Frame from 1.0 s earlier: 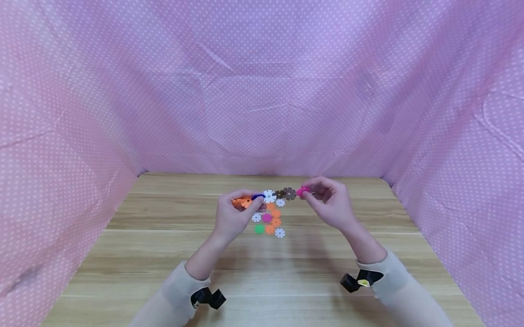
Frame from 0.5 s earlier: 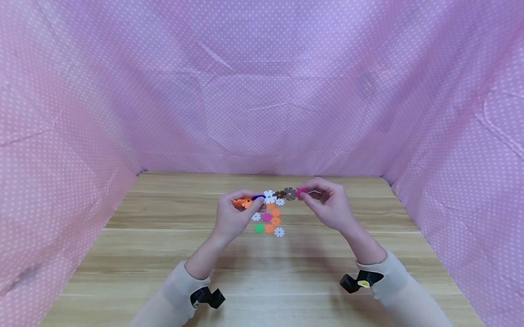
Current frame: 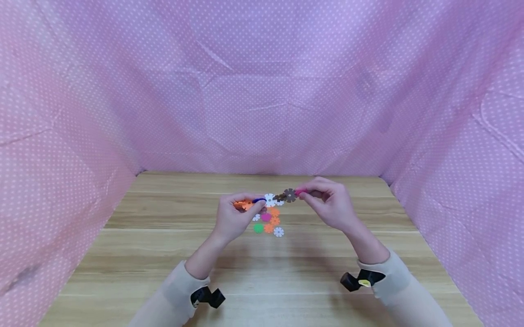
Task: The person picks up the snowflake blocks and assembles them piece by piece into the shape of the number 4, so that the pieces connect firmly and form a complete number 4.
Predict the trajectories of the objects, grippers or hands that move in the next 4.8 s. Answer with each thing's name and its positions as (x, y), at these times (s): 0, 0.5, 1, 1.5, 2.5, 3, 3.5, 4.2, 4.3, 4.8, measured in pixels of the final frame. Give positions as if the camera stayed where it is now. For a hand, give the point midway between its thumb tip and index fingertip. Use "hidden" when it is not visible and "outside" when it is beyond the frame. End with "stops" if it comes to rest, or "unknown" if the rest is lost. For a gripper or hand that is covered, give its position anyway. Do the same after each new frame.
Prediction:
multicolored snowflake block assembly: (269, 199) (272, 198) (275, 194) (283, 191) (278, 180) (272, 175) (272, 172) (281, 176) (281, 176) (289, 178)
white snowflake block: (278, 232) (278, 232) (278, 232) (278, 232) (278, 232) (278, 232) (278, 232) (284, 234) (284, 225) (284, 194)
left hand: (264, 203) (265, 202) (268, 198) (271, 205) (262, 200) (256, 196) (254, 194) (257, 193) (257, 193) (263, 194)
right hand: (298, 196) (299, 195) (301, 191) (307, 170) (298, 181) (285, 216) (277, 240) (279, 236) (280, 228) (288, 199)

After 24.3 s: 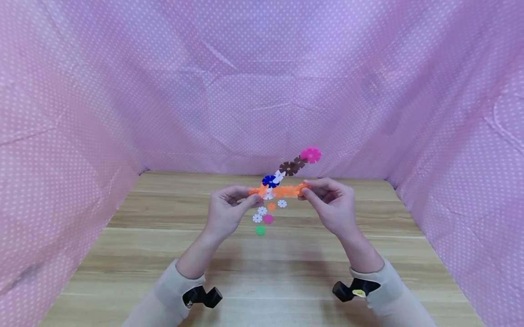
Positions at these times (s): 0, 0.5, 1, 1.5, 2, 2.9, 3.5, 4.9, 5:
multicolored snowflake block assembly: (278, 177) (280, 180) (286, 181) (287, 184) (277, 185) (272, 186) (272, 188) (287, 172) (285, 172)
left hand: (256, 197) (256, 198) (263, 199) (266, 192) (279, 197) (277, 195) (276, 199) (263, 195) (262, 195)

